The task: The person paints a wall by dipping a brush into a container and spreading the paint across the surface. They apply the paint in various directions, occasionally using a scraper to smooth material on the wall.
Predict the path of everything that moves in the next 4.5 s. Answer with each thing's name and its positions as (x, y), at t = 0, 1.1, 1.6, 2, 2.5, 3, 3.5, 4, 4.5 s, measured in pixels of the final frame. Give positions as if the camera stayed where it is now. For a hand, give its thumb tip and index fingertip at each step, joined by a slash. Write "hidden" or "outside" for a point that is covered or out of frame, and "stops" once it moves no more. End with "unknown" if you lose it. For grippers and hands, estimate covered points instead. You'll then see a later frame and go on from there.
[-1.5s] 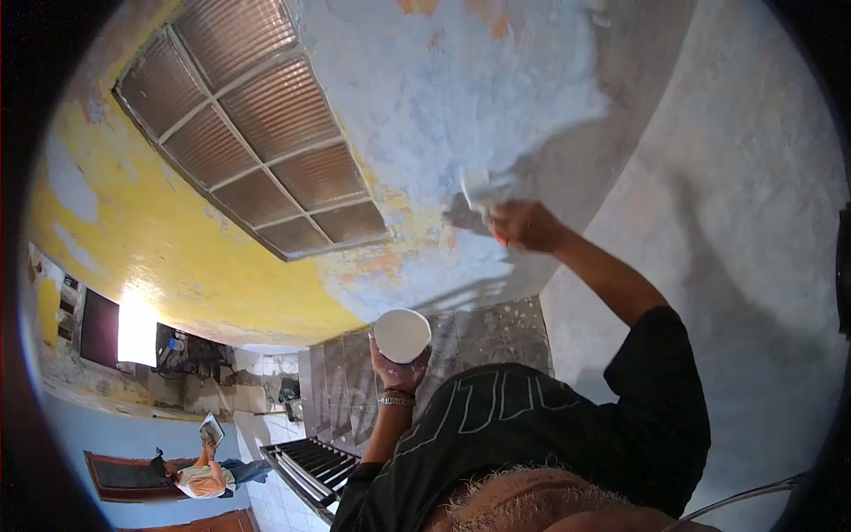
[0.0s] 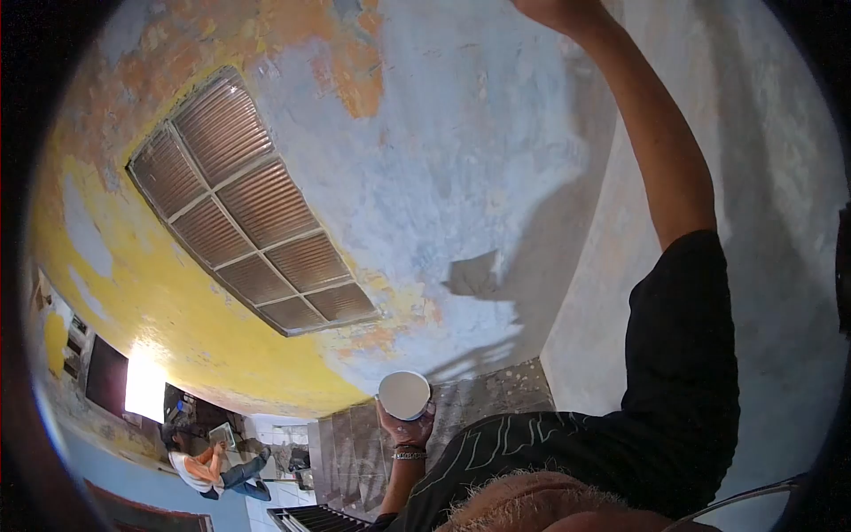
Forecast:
small white paint tub: (404, 398) (427, 389) (441, 359) (443, 339) (443, 317) (446, 307) (439, 286) (437, 249) (462, 203)
paintbrush with orange-tipped handle: hidden (470, 339) (456, 340) (464, 309) (479, 277) (485, 249) (489, 244) (496, 204) (512, 132)
left hand: (377, 397)/(399, 380) (388, 394)/(419, 375) (402, 363)/(432, 341) (407, 343)/(437, 323) (410, 320)/(438, 300) (412, 312)/(440, 293) (403, 294)/(434, 271) (401, 258)/(434, 236) (424, 214)/(456, 194)
right hand: outside (507, 326)/(501, 311) (460, 319)/(461, 310) (480, 286)/(476, 279) (503, 265)/(497, 256) (509, 236)/(501, 225) (533, 234)/(511, 218) (539, 225)/(537, 204) (541, 162)/(544, 144)

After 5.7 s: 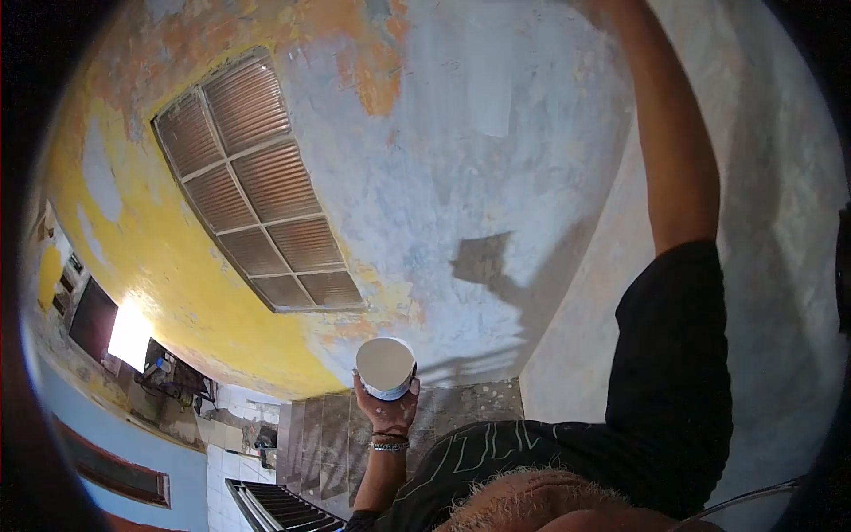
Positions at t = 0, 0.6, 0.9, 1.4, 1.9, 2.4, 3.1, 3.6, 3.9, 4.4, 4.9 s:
small white paint tub: (386, 367) (374, 382) (371, 384) (371, 389) (367, 391) (372, 397) (356, 406) (347, 412) (342, 414) stops
paintbrush with orange-tipped handle: hidden (455, 42) (468, 195) (481, 70) (439, 92) (406, 112) (387, 210) (380, 199) (376, 194) (345, 158) (309, 116)
left hand: (355, 368)/(381, 350) (343, 386)/(369, 367) (342, 389)/(365, 371) (341, 393)/(365, 375) (339, 397)/(363, 377) (342, 402)/(365, 384) (327, 413)/(347, 394) (320, 420)/(339, 400) (312, 423)/(330, 402) (309, 430)/(327, 409) (306, 424)/(326, 403)
right hand: outside (444, 43)/(445, 28) (484, 226)/(476, 220) (479, 93)/(480, 75) (509, 13)/(512, 8) (417, 117)/(417, 105) (402, 228)/(393, 223) outside (382, 223)/(377, 221) outside (304, 131)/(310, 113)

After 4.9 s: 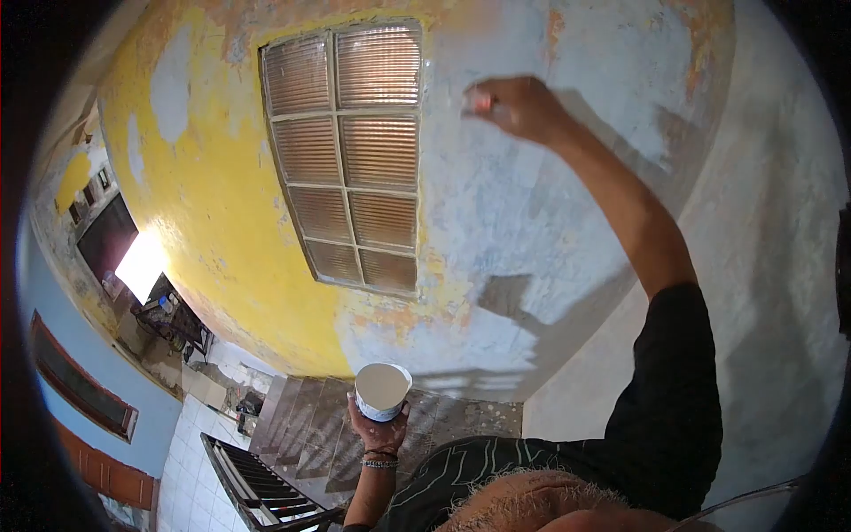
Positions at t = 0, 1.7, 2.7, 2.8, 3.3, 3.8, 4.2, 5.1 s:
small white paint tub: (382, 391) (355, 409) (414, 392) (424, 390) (408, 374) (370, 387) (367, 395) (375, 396)
paintbrush with orange-tipped handle: (476, 102) (490, 185) (516, 278) (518, 282) (573, 169) (500, 376) (506, 380) (553, 230)
left hand: (347, 395)/(371, 379) (345, 414)/(345, 397) (382, 393)/(406, 378) (395, 393)/(416, 378) (377, 369)/(404, 361) (347, 384)/(366, 373) (347, 394)/(368, 380) (356, 394)/(378, 379)
right hand: (469, 113)/(476, 100) (488, 194)/(492, 184) (518, 300)/(513, 293) (525, 295)/(519, 286) (569, 178)/(567, 161) (498, 378)/(502, 375) (511, 384)/(508, 382) (553, 255)/(549, 260)

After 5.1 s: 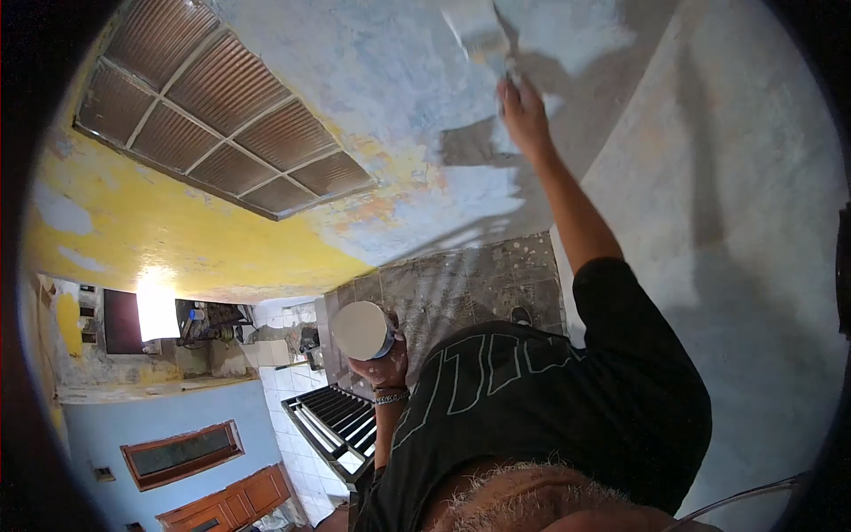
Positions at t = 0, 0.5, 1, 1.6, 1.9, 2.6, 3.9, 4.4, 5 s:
small white paint tub: (363, 331) (358, 330) (361, 329) (357, 333) (343, 351) (323, 355) (329, 358) (331, 371) (339, 379)
paintbrush with orange-tipped handle: (489, 51) (493, 152) (494, 168) (448, 84) (364, 136) (366, 155) (426, 149) (434, 190) (443, 185)
left hand: (343, 341)/(360, 311) (338, 342)/(354, 313) (341, 340)/(357, 309) (337, 343)/(348, 316) (328, 359)/(333, 339) (302, 360)/(317, 342) (306, 364)/(324, 341) (315, 376)/(325, 355) (341, 379)/(333, 366)
right hand: (503, 85)/(501, 91) (507, 166)/(506, 177) (502, 192)/(502, 204) (460, 127)/(456, 136) (380, 164)/(381, 175) (373, 170)/(371, 181) (431, 169)/(430, 180) (440, 201)/(441, 217) (444, 200)/(445, 209)

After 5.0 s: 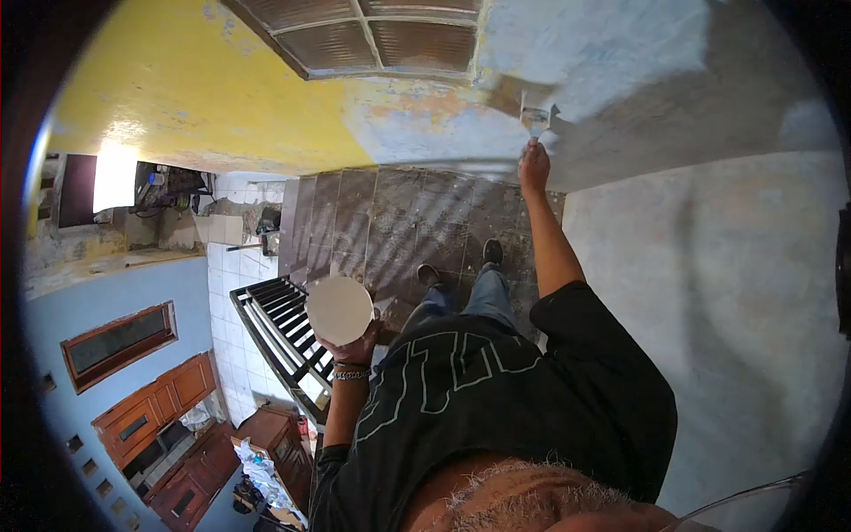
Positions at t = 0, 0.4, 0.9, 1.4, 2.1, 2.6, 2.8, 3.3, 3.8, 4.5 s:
small white paint tub: (340, 310) (341, 310) (346, 288) (356, 294) (417, 278) (503, 286) (531, 282) (549, 266) (539, 264) (552, 253)
paintbrush with orange-tipped handle: (536, 121) (502, 167) (586, 100) (529, 142) (695, 94) (680, 178) (675, 180) (647, 250) (633, 265) (625, 263)
left hand: (346, 312)/(333, 289) (337, 305)/(340, 270) (329, 283)/(345, 254) (334, 282)/(356, 257) (366, 271)/(408, 250) (458, 275)/(496, 260) (486, 275)/(520, 257) (510, 261)/(539, 246) (507, 255)/(535, 240) (520, 241)/(547, 227)
right hand: (532, 138)/(524, 145) (504, 177)/(498, 190) (584, 136)/(574, 147) (522, 164)/(525, 165) (690, 148)/(667, 149) (693, 210)/(673, 201) (690, 217)/(684, 199) (681, 256)/(682, 237) (668, 263)/(667, 244) (655, 260)/(657, 245)

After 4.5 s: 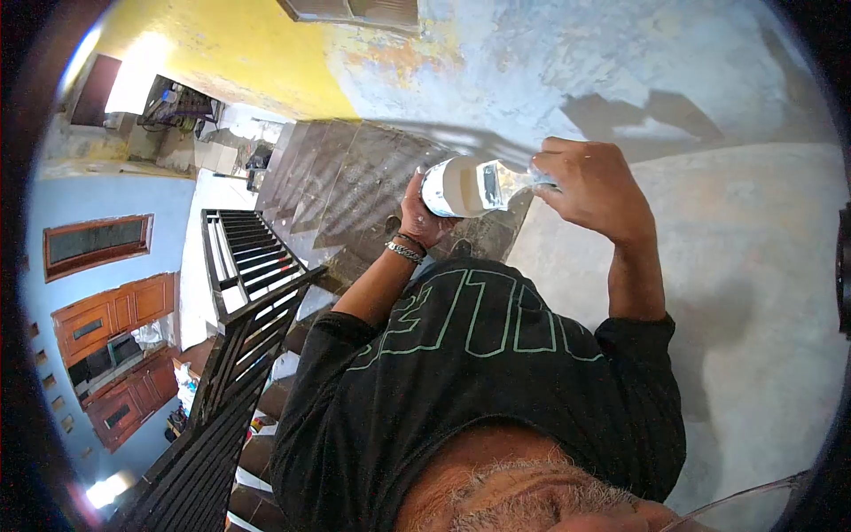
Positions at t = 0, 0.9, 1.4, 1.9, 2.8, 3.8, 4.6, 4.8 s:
small white paint tub: (452, 188) (499, 124) (535, 124) (529, 115) (527, 130) (528, 131) (514, 119) (512, 125)
paintbrush with orange-tipped handle: (503, 184) (607, 157) (631, 153) (628, 146) (627, 111) (615, 125) (611, 119) (618, 120)
left hand: (416, 165)/(454, 162) (462, 91)/(510, 105) (503, 82)/(549, 104) (496, 75)/(545, 101) (493, 85)/(540, 116) (505, 90)/(549, 115) (487, 78)/(532, 104) (483, 84)/(527, 110)
right hand: (544, 188)/(548, 171) (651, 203)/(656, 174) (691, 213)/(697, 183) (666, 196)/(679, 172) (665, 148)/(677, 122) (649, 145)/(656, 123) (645, 142)/(653, 121) (660, 132)/(660, 104)

